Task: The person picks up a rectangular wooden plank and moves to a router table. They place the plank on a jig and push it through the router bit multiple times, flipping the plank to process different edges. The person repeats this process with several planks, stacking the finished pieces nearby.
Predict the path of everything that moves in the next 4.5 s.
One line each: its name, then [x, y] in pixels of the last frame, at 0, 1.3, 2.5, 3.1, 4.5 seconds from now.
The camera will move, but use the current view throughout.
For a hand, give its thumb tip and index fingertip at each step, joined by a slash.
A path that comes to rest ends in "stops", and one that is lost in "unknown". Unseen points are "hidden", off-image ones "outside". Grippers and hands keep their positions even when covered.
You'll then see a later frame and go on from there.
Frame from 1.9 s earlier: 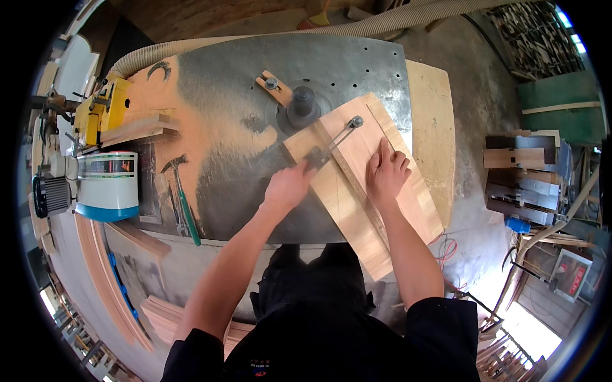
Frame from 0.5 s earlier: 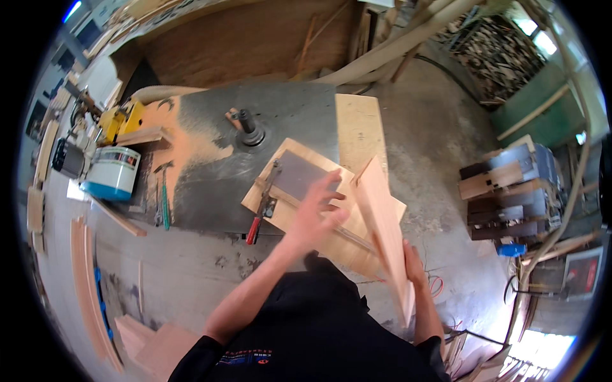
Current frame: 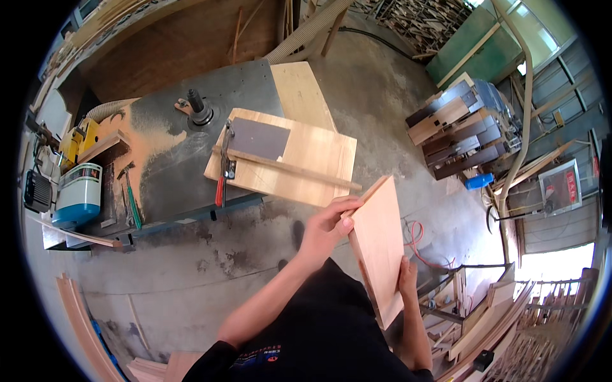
rectangular wooden plank: [380, 245] [468, 318] [480, 341] [480, 341] hidden
rectangular wooden plank: hidden [501, 332] [493, 330] [515, 312] [299, 287]
left hand: [353, 221]/[359, 204] [480, 309]/[473, 311] [410, 287]/[405, 288] [464, 289]/[459, 288] [313, 244]/[331, 270]
right hand: [404, 256]/[396, 269] [452, 346]/[443, 345] [461, 349]/[464, 349] [471, 347]/[468, 338] [340, 267]/[344, 256]

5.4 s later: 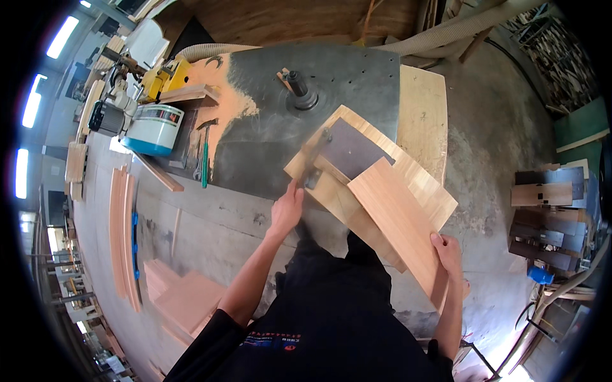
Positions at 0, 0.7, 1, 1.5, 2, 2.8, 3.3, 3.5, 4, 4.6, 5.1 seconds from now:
wooden jig with toggle clamp: [368, 183] [356, 196] [356, 196] [354, 193] [354, 194] [361, 197] [364, 196] [361, 193] [350, 176] [339, 174] [346, 169]
rectangular wooden plank: [408, 229] [386, 192] [382, 186] [369, 183] [367, 187] [365, 192] [368, 191] [366, 189] [355, 170] [335, 156] [344, 147]
left hand: [300, 191]/[294, 180] [293, 220]/[291, 212] [294, 218]/[292, 209] [293, 219]/[291, 210] [293, 221]/[291, 211] [287, 215]/[285, 210] [291, 206]/[285, 196] [296, 210]/[295, 211] [286, 184]/[282, 179] [279, 163]/[279, 160] [290, 147]/[287, 147]
right hand: [432, 236]/[435, 248] [404, 194]/[419, 204] [401, 182]/[417, 193] [385, 180]/[400, 190] [382, 181]/[399, 187] [361, 178]/[371, 177] [357, 168]/[367, 169] [358, 171]/[367, 168] [337, 160]/[345, 141] [335, 155]/[346, 140] [348, 149]/[361, 134]

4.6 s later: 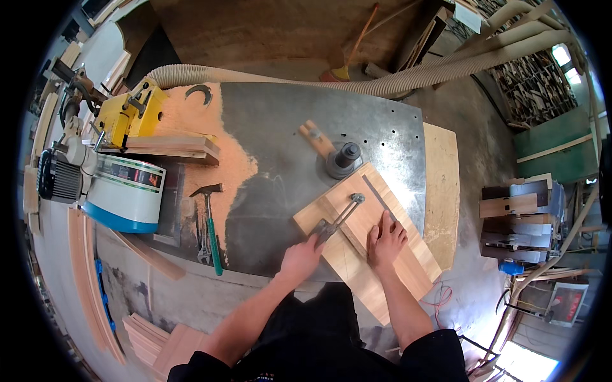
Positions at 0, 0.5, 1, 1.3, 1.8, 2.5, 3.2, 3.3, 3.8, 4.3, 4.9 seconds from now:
wooden jig with toggle clamp: [368, 239] [375, 231] [392, 228] [387, 249] [379, 261] [380, 263] [374, 255] [370, 252] [367, 244] [366, 237] [373, 233]
rectangular wooden plank: [382, 233] [390, 224] [407, 222] [397, 245] [389, 256] [390, 258] [385, 250] [382, 248] [380, 240] [380, 230] [387, 227]
left hand: [322, 245]/[315, 238] [333, 227]/[325, 224] [350, 217]/[340, 214] [341, 266]/[331, 256] [330, 286]/[319, 274] [332, 285]/[319, 274] [324, 269]/[312, 261] [318, 265]/[307, 256] [318, 249]/[309, 242] [324, 244]/[315, 236] [330, 232]/[322, 224]
right hand: [376, 229]/[387, 213] [386, 221]/[399, 206] [399, 211]/[411, 199] [384, 241]/[403, 224] [378, 248]/[396, 237] [381, 245]/[394, 237] [371, 244]/[380, 227] [368, 241]/[377, 224] [370, 232]/[380, 216] [376, 230]/[387, 213] [382, 225]/[395, 210]

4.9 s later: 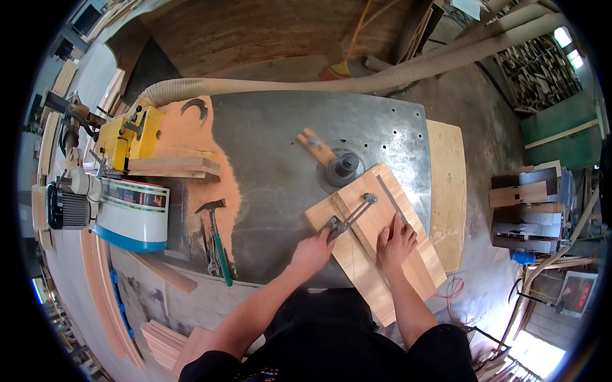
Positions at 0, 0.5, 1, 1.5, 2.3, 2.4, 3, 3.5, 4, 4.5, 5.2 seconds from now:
wooden jig with toggle clamp: [377, 240] [379, 237] [386, 239] [395, 253] [390, 267] [390, 266] [390, 268] [391, 267] [392, 267] [390, 266] [371, 260]
rectangular wooden plank: [391, 233] [395, 231] [402, 232] [408, 247] [401, 261] [401, 260] [401, 264] [401, 261] [402, 262] [401, 260] [384, 254]
left hand: [334, 241]/[326, 233] [339, 233]/[331, 227] [343, 226]/[334, 223] [349, 262]/[341, 256] [338, 293]/[330, 283] [338, 293]/[330, 283] [339, 294]/[330, 282] [338, 293]/[329, 281] [342, 289]/[328, 277] [345, 283]/[333, 276] [318, 266]/[308, 260]
right hand: [387, 230]/[399, 215] [390, 227]/[403, 212] [395, 223]/[407, 210] [396, 238]/[406, 223] [394, 254]/[410, 243] [396, 249]/[410, 242] [398, 247]/[409, 242] [398, 247]/[408, 243] [392, 247]/[407, 243] [393, 254]/[401, 240] [369, 246]/[377, 230]

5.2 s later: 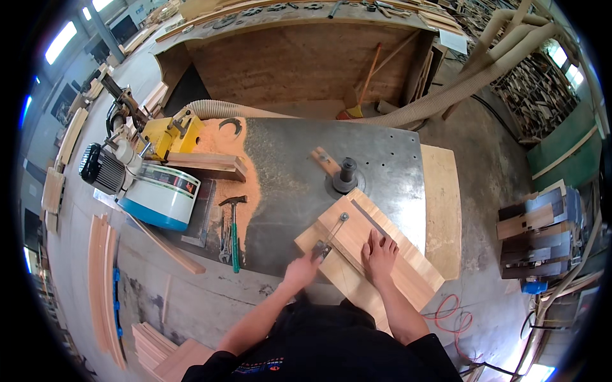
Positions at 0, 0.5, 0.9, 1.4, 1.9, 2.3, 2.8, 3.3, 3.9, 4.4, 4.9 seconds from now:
wooden jig with toggle clamp: [369, 259] [368, 251] [367, 248] [369, 245] [371, 243] [372, 243] [374, 241] [375, 242] [376, 242] [380, 243] [386, 242]
rectangular wooden plank: [381, 253] [380, 246] [379, 242] [382, 240] [385, 238] [387, 237] [389, 236] [390, 236] [391, 237] [395, 238] [400, 236]
left hand: [320, 259]/[312, 256] [322, 251]/[315, 248] [324, 248]/[318, 246] [328, 241]/[322, 240] [331, 237]/[324, 236] [334, 235]/[326, 234] [336, 232]/[328, 232] [338, 231]/[330, 230] [339, 228]/[331, 227] [339, 227]/[333, 224] [344, 226]/[337, 224]
right hand: [368, 246]/[375, 231] [373, 242]/[379, 227] [375, 241]/[382, 226] [379, 238]/[387, 222] [382, 237]/[390, 222] [383, 236]/[392, 221] [385, 235]/[394, 221] [386, 234]/[395, 220] [387, 233]/[396, 220] [388, 233]/[398, 219] [392, 227]/[401, 214]

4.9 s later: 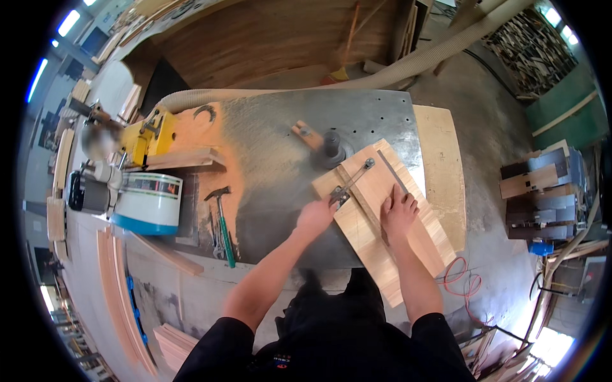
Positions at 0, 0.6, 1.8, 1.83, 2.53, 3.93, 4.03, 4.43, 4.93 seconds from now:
wooden jig with toggle clamp: [383, 218] [383, 241] [377, 249] [377, 250] [384, 249] [375, 253] [376, 253] [375, 253] [378, 247]
rectangular wooden plank: [398, 211] [394, 238] [478, 231] [474, 231] [412, 231] [393, 231] [391, 234] [388, 238] [389, 240]
left hand: [336, 206]/[328, 204] [333, 270]/[322, 260] [332, 280]/[326, 269] [333, 281]/[326, 269] [332, 285]/[324, 270] [333, 283]/[325, 269] [333, 283]/[324, 269] [333, 283]/[326, 269] [336, 271]/[321, 259]
right hand: [389, 200]/[398, 185] [382, 232]/[397, 214] [505, 232]/[498, 226] [499, 235]/[491, 230] [418, 257]/[431, 234] [395, 264]/[401, 225] [397, 262]/[401, 225] [393, 260]/[395, 227] [383, 240]/[390, 221]

